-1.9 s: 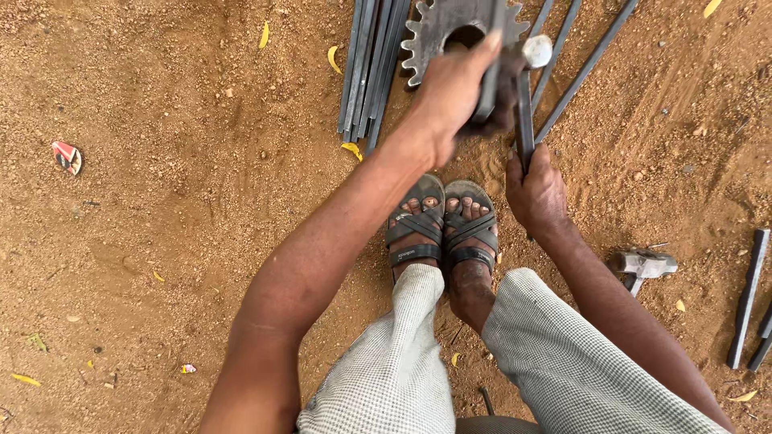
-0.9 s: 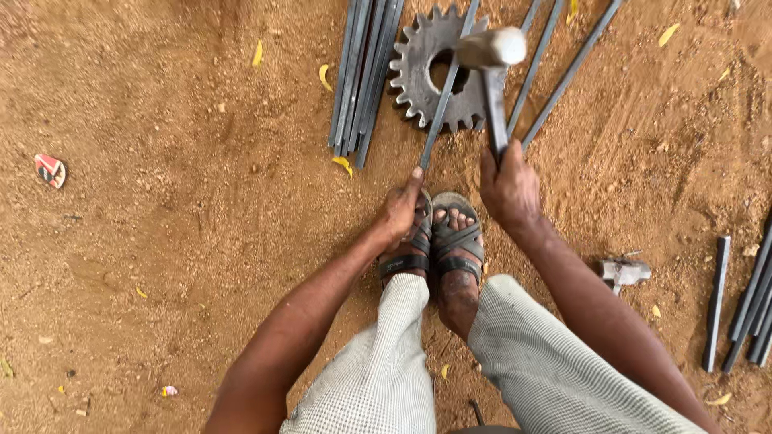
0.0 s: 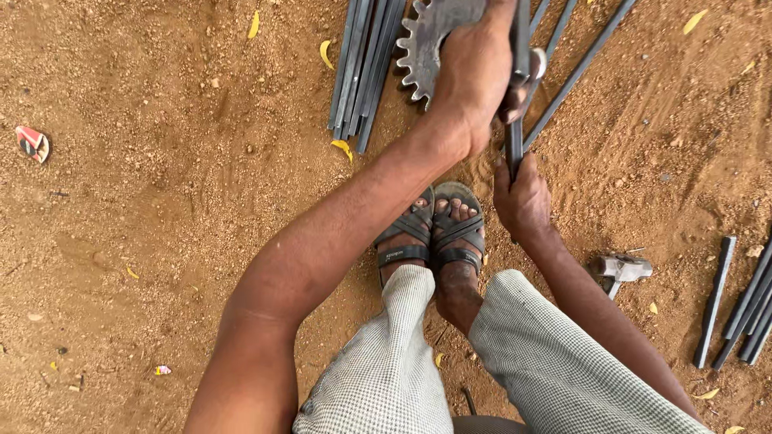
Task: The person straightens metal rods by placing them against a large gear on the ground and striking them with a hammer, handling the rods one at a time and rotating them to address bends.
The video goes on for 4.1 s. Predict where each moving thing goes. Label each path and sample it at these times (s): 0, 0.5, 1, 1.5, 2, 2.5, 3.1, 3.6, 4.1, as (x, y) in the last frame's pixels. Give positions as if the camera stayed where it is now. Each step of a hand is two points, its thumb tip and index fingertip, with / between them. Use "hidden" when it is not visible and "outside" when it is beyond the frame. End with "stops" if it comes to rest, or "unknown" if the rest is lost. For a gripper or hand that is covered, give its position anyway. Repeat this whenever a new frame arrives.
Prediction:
small steel hammer: (515, 130) (514, 131) (514, 132) (553, 88) (574, 51) (515, 96) (508, 134) (504, 137) (509, 117)
square metal rod: (521, 24) (525, 35) (515, 38) (474, 42) (476, 36) (466, 46) (504, 16) (502, 32) (463, 38)
left hand: outside/(516, 63) (517, 6)/(544, 33) outside/(544, 29) (433, 119)/(435, 137) (426, 135)/(428, 139) (417, 158)/(425, 165) (486, 14)/(531, 23) (482, 7)/(530, 38) (428, 156)/(429, 155)
right hand: (501, 161)/(513, 170) (504, 164)/(514, 169) (502, 164)/(512, 171) (530, 163)/(538, 172) (548, 126)/(551, 137) (510, 151)/(521, 160) (500, 169)/(510, 174) (490, 188)/(509, 179) (498, 180)/(509, 178)

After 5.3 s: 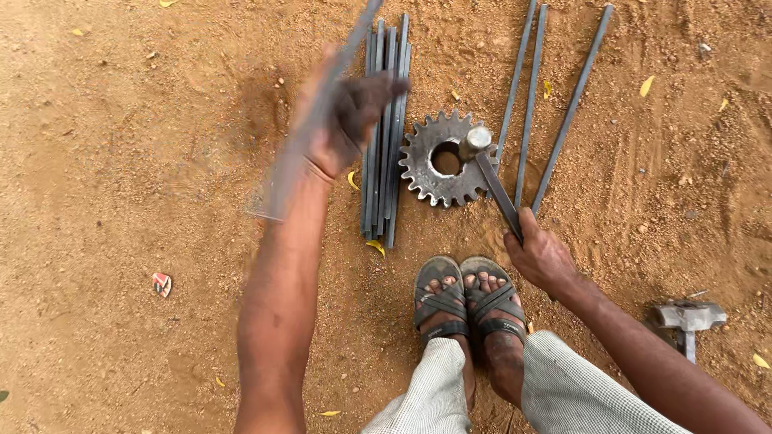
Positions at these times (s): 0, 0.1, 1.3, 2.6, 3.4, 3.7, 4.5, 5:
small steel hammer: (495, 183) (493, 185) (496, 216) (573, 171) (520, 170) (506, 179) (504, 196) (502, 196)
square metal rod: (328, 90) (402, 123) (440, 144) (444, 155) (461, 155) (458, 132) (456, 123) (464, 139)
left hand: (332, 51)/(371, 63) (420, 122)/(424, 133) (427, 155)/(464, 163) (430, 238)/(438, 257) (440, 252)/(450, 278) (445, 216)/(456, 222) (426, 115)/(465, 151) (441, 121)/(474, 142)
right hand: (509, 232)/(518, 230) (508, 233)/(517, 231) (492, 237)/(506, 226) (510, 219)/(520, 210) (521, 228)/(535, 232) (514, 227)/(529, 221) (503, 234)/(520, 232) (502, 236)/(518, 235)

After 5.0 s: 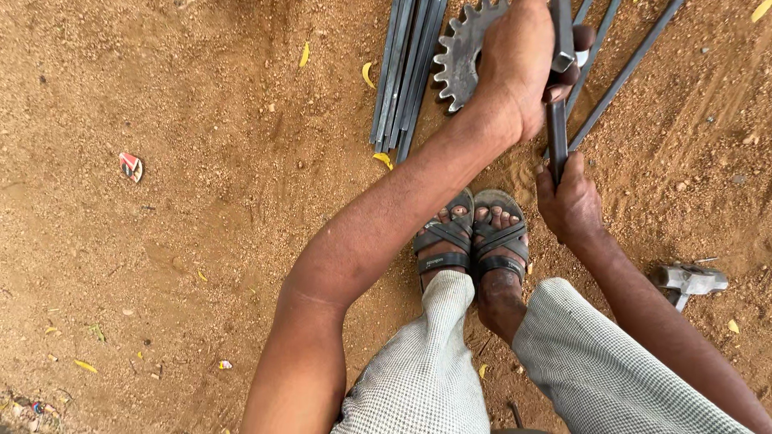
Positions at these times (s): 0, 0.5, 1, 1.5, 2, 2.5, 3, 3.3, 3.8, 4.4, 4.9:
small steel hammer: (556, 121) (554, 124) (554, 121) (616, 76) (572, 95) (551, 125) (556, 145) (554, 123) (552, 96) (538, 86) (573, 75)
square metal rod: (561, 24) (557, 48) (516, 68) (484, 77) (491, 78) (538, 62) (549, 65) (525, 72) (487, 104) (475, 121) (479, 121)
left hand: outside/(572, 32) (554, 15)/(569, 42) (520, 32)/(538, 57) (436, 179)/(433, 154) (436, 192)/(425, 166) (528, 91)/(539, 127) (530, 31)/(558, 73) (521, 72)/(537, 97) (447, 210)/(441, 233) (432, 215)/(446, 243) (428, 221)/(447, 247)
right hand: (541, 170)/(560, 172) (537, 174)/(557, 172) (537, 175)/(555, 176) (587, 157)/(597, 161) (558, 164)/(565, 174) (547, 179)/(557, 187) (546, 181)/(562, 185) (546, 179)/(559, 185) (546, 162)/(555, 169) (543, 152)/(552, 161) (557, 145)/(564, 154)

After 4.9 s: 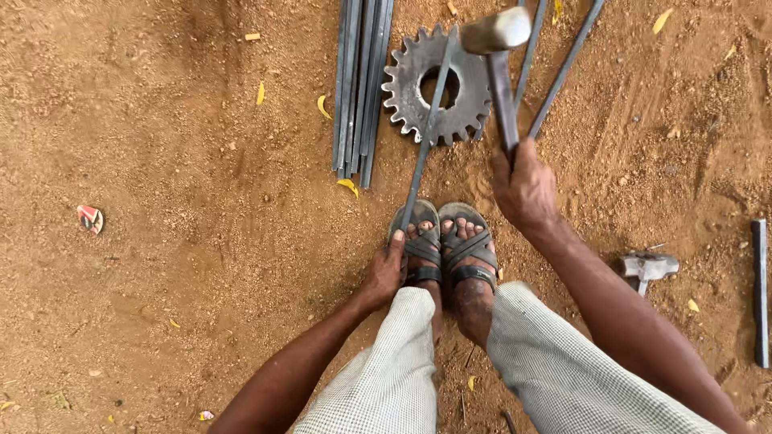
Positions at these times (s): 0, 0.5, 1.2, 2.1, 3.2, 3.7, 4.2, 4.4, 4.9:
small steel hammer: (502, 87) (497, 125) (499, 128) (501, 122) (592, 325) (553, 247) (534, 210) (537, 208) (544, 220)
square metal rod: (428, 135) (448, 91) (462, 65) (370, 40) hidden hidden hidden hidden hidden
square metal rod: (513, 34) (513, 34) (513, 34) (513, 34) (513, 34) (513, 34) (513, 34) (513, 34) (465, 34)
left hand: (393, 233)/(415, 255) (436, 141)/(446, 163) (435, 36)/(465, 75) (370, 113)/(333, 83) outside (544, 252)/(515, 250) (538, 81)/(528, 72) (548, 88)/(535, 77) (513, 72)/(488, 67)
right hand: (498, 149)/(506, 157) (500, 174)/(510, 179) (497, 171)/(510, 173) (503, 170)/(513, 176) (597, 371)/(605, 357) (558, 298)/(580, 276) (541, 246)/(548, 250) (550, 246)/(559, 247) (559, 261)/(561, 267)

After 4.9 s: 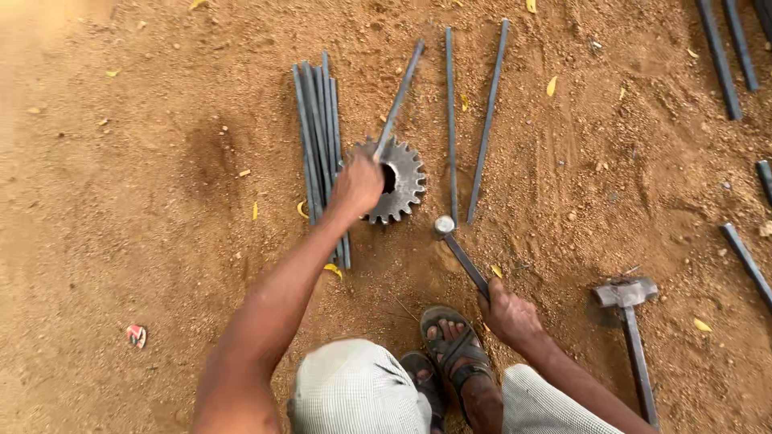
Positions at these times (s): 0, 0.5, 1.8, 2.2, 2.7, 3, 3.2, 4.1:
small steel hammer: (462, 257) (454, 263) (449, 257) (445, 255) (411, 192) (391, 195) (423, 183) (425, 203)
square metal rod: (388, 127) (398, 149) (412, 143) (407, 163) (399, 146) (399, 145) (400, 144) (427, 119)
left hand: (379, 157)/(366, 157) (378, 220)/(399, 230) (307, 181)/(341, 179) (360, 231)/(375, 238) (345, 214)/(363, 229) (340, 215)/(359, 229) (341, 216)/(359, 231) (334, 145)/(356, 160)
right hand: (481, 289)/(489, 295) (471, 300)/(479, 298) (463, 289)/(475, 294) (456, 295)/(472, 298) (409, 255)/(420, 255) (393, 227)/(404, 226) (423, 234)/(435, 239) (437, 241)/(449, 243)

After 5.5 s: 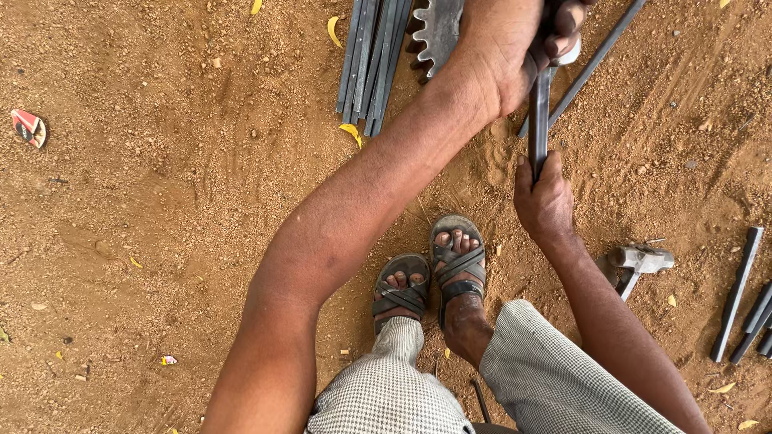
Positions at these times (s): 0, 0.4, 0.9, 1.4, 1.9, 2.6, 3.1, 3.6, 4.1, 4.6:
small steel hammer: (539, 108) (539, 108) (539, 105) (665, 76) (569, 84) (538, 103) (535, 108) (536, 116) (537, 117) (539, 136)
square metal rod: (552, 7) (545, 0) (474, 47) (470, 81) (466, 89) outside (432, 12) (486, 54) (572, 34) (590, 33)
left hand: outside outside (425, 164)/(431, 178) (419, 200)/(418, 234) (419, 208)/(418, 241) outside (468, 58)/(473, 60) (447, 134)/(446, 145) (534, 109)/(552, 128) (569, 32)/(598, 74)
right hand: (525, 161)/(534, 169) (525, 160)/(534, 167) (528, 165)/(536, 173) (596, 153)/(599, 158) (542, 153)/(549, 165) (524, 155)/(538, 163) (527, 162)/(530, 171) (531, 171)/(533, 179) (530, 172)/(532, 180) (527, 167)/(538, 176)

